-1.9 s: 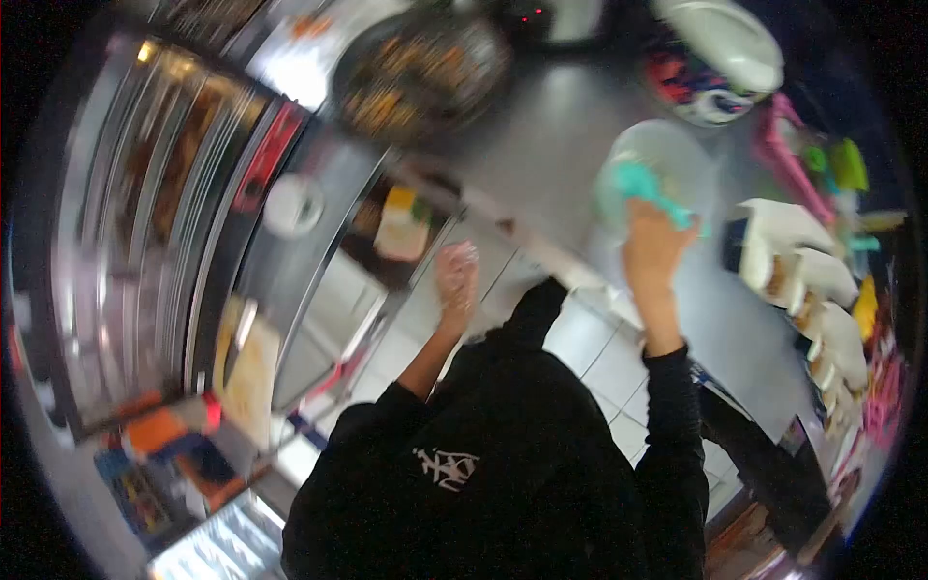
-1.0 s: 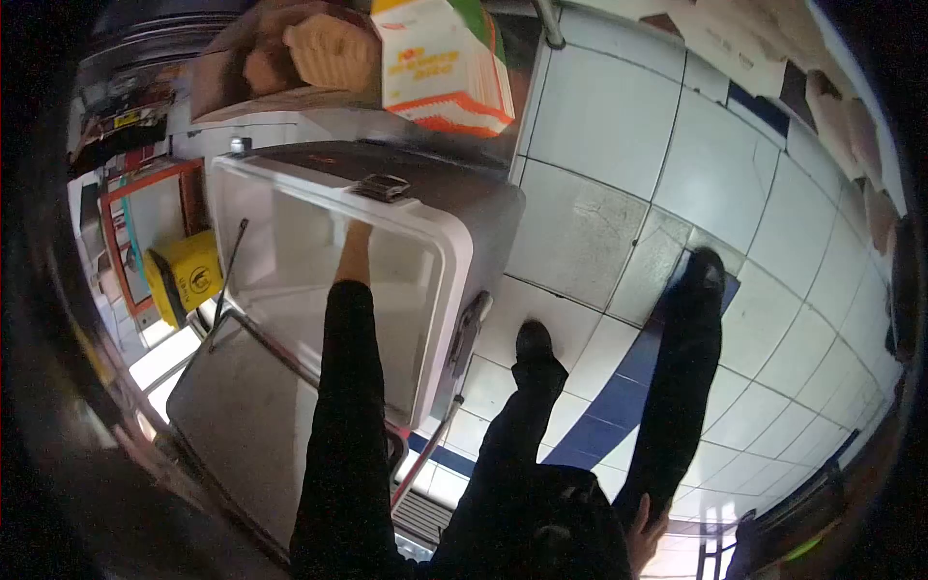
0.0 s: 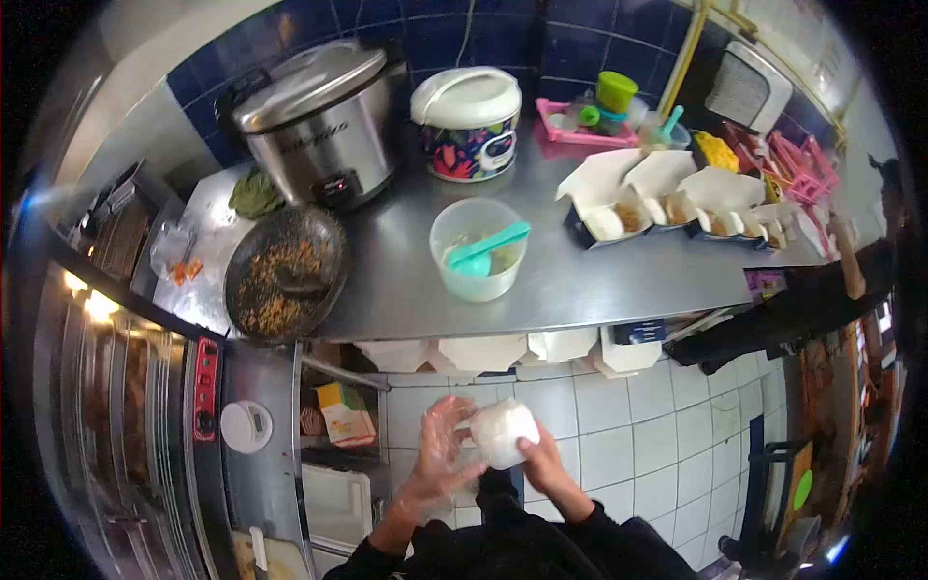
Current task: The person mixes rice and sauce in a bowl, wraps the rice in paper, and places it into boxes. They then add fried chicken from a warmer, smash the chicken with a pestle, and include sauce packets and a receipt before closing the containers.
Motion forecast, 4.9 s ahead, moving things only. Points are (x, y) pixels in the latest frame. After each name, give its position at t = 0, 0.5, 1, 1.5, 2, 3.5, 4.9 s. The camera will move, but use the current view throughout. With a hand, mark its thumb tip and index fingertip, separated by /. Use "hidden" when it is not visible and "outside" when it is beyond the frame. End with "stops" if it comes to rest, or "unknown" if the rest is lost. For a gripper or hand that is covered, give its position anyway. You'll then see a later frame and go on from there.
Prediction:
teal rice scoop: (484, 251) (484, 251) (484, 251) (484, 251) hidden (471, 234) (483, 221)
white wrapping paper: (503, 432) (508, 326) (446, 221) (448, 207) (448, 208) (383, 274) (442, 238)
portion of rice: hidden hidden hidden hidden (465, 256) (483, 264) (483, 264)
left hand: (489, 467)/(465, 406) (486, 348)/(467, 314) (412, 202)/(443, 210) (413, 196)/(436, 205) (416, 194)/(442, 197) (375, 267)/(379, 245) (482, 231)/(476, 199)
right hand: (511, 448)/(500, 425) (549, 321)/(514, 297) (439, 238)/(468, 207) (480, 199)/(488, 180) (469, 194)/(472, 185) (491, 217)/(486, 201) (489, 164)/(497, 173)

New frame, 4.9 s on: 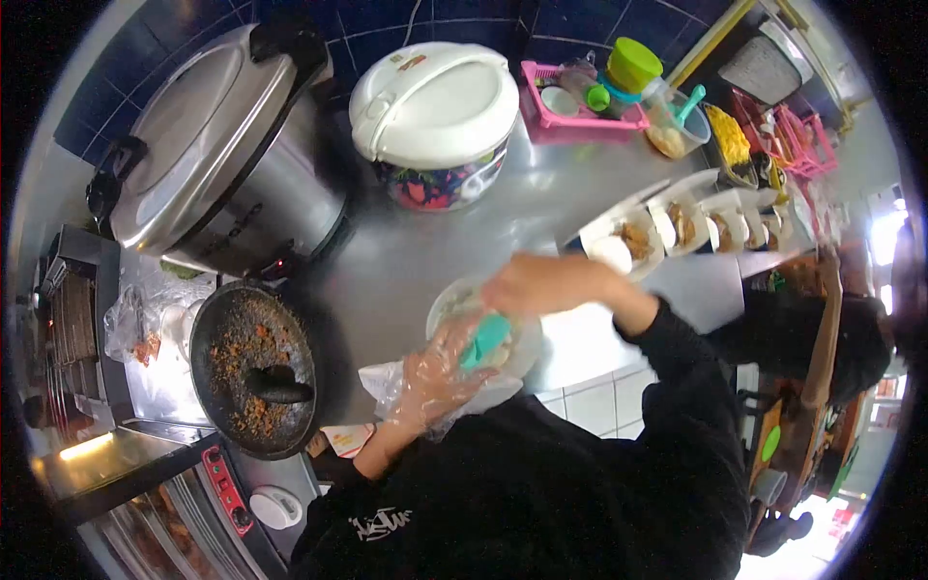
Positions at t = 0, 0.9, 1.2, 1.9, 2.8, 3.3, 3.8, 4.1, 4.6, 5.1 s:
teal rice scoop: (486, 341) (484, 324) (483, 340) (439, 426) (420, 404) (438, 362) (506, 298) (495, 303) (478, 349) (469, 360)
white wrapping paper: (442, 394) (482, 386) (480, 392) (441, 438) (421, 419) (440, 398) (494, 366) (491, 368) (412, 417) (419, 436)
squeeze bottle with green cap: (586, 86) (589, 91) (602, 55) (548, 289) (545, 286) (549, 254) (588, 67) (587, 76) stops
left hand: (489, 370)/(477, 326) (470, 369)/(460, 348) (455, 379)/(442, 362) (407, 408)/(393, 398) (381, 393)/(358, 379) (394, 377)/(376, 363) (469, 342)/(452, 316) (476, 336)/(456, 314) (416, 390)/(414, 359) (459, 375)/(441, 344)
right hand: (497, 290)/(506, 290) (579, 94)/(589, 98) (619, 59)/(605, 69) (534, 333)/(543, 263) (524, 335)/(537, 273) (565, 253)/(542, 231) (605, 66)/(585, 53) (573, 45)/(557, 48) (506, 340)/(491, 321) (498, 339)/(497, 328)

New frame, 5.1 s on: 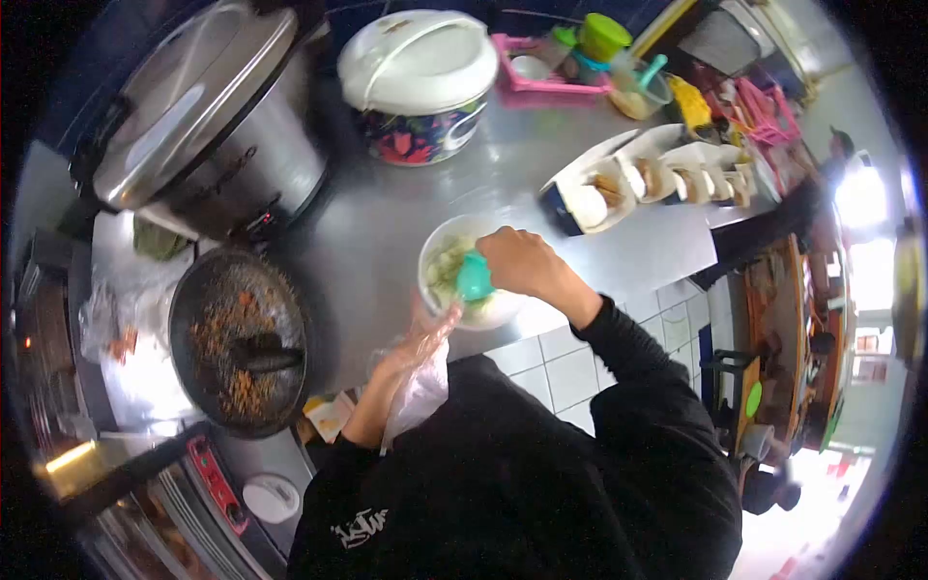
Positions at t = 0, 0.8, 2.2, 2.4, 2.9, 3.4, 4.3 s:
teal rice scoop: (474, 275) (474, 259) (515, 238) (492, 268) (482, 274) (486, 252) (482, 244)
translucent plastic mixing bowl: (473, 271) (469, 262) (488, 244) (494, 248) (484, 246) (484, 239) (473, 235)
white wrapping paper: (418, 389) (449, 358) (461, 350) (464, 356) (459, 352) stops
portion of rice: (452, 270) (452, 270) (467, 254) (468, 254) (469, 256) (471, 257) hidden
left hand: (454, 317)/(431, 292) (444, 307)/(444, 307) (472, 304)/(465, 297) (475, 305)/(469, 296) (454, 298)/(456, 303) (458, 282)/(462, 275) (463, 289)/(437, 262)
right hand: (496, 265)/(492, 255) (485, 271)/(483, 260) (544, 266)/(546, 244) (520, 283)/(520, 266) (508, 272)/(508, 261) (510, 264)/(508, 257) (508, 246)/(508, 232)

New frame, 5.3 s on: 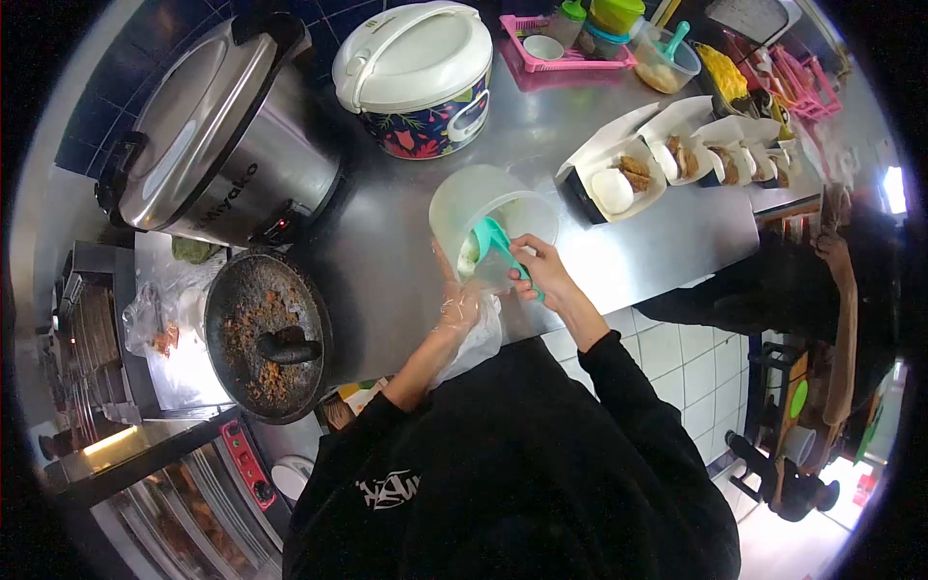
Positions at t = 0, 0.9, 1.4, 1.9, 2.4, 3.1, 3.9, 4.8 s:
teal rice scoop: (496, 244) (489, 224) (505, 212) (524, 239) (530, 219) (515, 251) (538, 224) (547, 202)
translucent plastic mixing bowl: (490, 226) (486, 230) (507, 231) (522, 241) (517, 237) (532, 246) (538, 223) (538, 223)
white wrapping paper: (476, 336) (470, 338) (477, 332) (489, 336) (479, 321) (480, 327) (430, 303) (424, 266)
portion of rice: (471, 251) (473, 241) (491, 236) (511, 233) (503, 247) (505, 256) hidden (524, 234)
left hand: (474, 280)/(481, 271) (469, 281)/(474, 280) (485, 279)/(487, 285) (497, 290)/(498, 287) (501, 287)/(494, 289) (506, 302)/(507, 298) (487, 281)/(487, 262) (426, 332)/(419, 291)
right hand: (514, 248)/(510, 245) (518, 244)/(518, 221) (523, 261)/(529, 221) (550, 280)/(557, 237) (573, 284)/(582, 247) (565, 293)/(570, 275) (508, 314)/(535, 281) (460, 332)/(458, 325)

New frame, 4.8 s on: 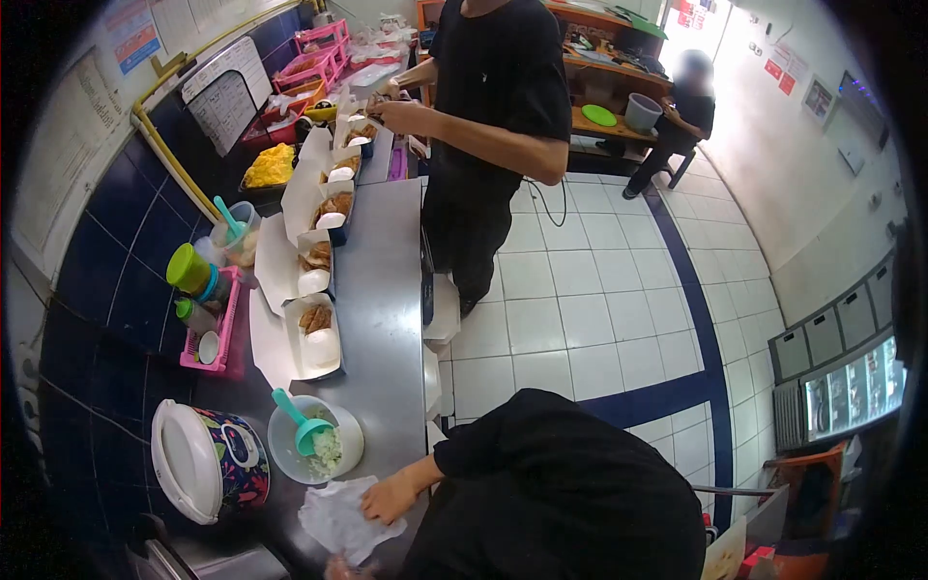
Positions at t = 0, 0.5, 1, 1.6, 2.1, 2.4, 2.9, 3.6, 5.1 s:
teal rice scoop: (303, 426) (303, 426) (303, 426) (292, 421) (299, 429) (306, 429) (321, 444) (309, 427) (302, 426)
white wrapping paper: (349, 518) (364, 515) (346, 497) stops
portion of rice: (323, 451) (323, 451) (320, 453) (313, 454) (307, 455) (302, 458) (299, 452) (304, 448) (290, 446)
left hand: (359, 555)/(335, 544) (385, 510)/(341, 500) (372, 477)/(322, 482) (361, 461)/(311, 487) (346, 456)/(304, 473) (343, 455)/(300, 475) (339, 447)/(301, 467) (347, 443)/(295, 456) (338, 462)/(283, 464)
right hand: (395, 518)/(390, 517) (421, 509)/(414, 508) (345, 464)/(342, 456) (310, 441)/(298, 436) (303, 422)/(293, 419) (304, 413)/(298, 409) (323, 429)/(330, 416) (327, 422)/(331, 417) (309, 422)/(325, 421)

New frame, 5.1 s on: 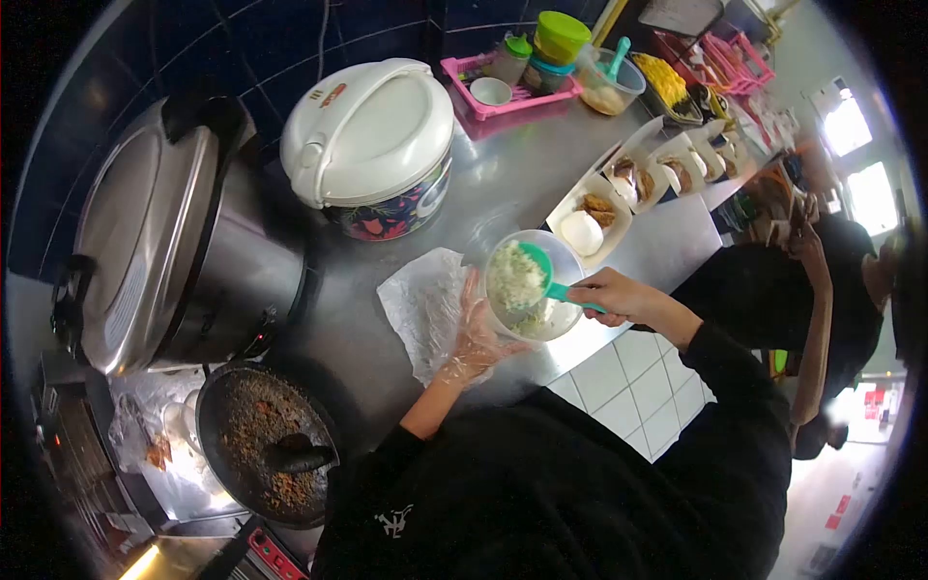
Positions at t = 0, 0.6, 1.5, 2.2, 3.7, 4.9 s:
teal rice scoop: (542, 278) (477, 312) (419, 361) (426, 374) (509, 258) (509, 258)
white wrapping paper: (431, 310) (431, 310) (431, 310) (431, 310) (395, 358) (413, 364)
portion of rice: (515, 275) (441, 321) hidden hidden (404, 373) (416, 374)
left hand: (534, 344)/(486, 276) (408, 360)/(375, 352) (404, 402)/(386, 389) (434, 417)/(430, 408) (431, 415)/(424, 406) (385, 384)/(377, 375)
right hand: (572, 295)/(573, 308) (508, 355)/(499, 357) (471, 397)/(447, 375) (490, 411)/(474, 399) (423, 348)/(417, 327) (438, 350)/(432, 336)

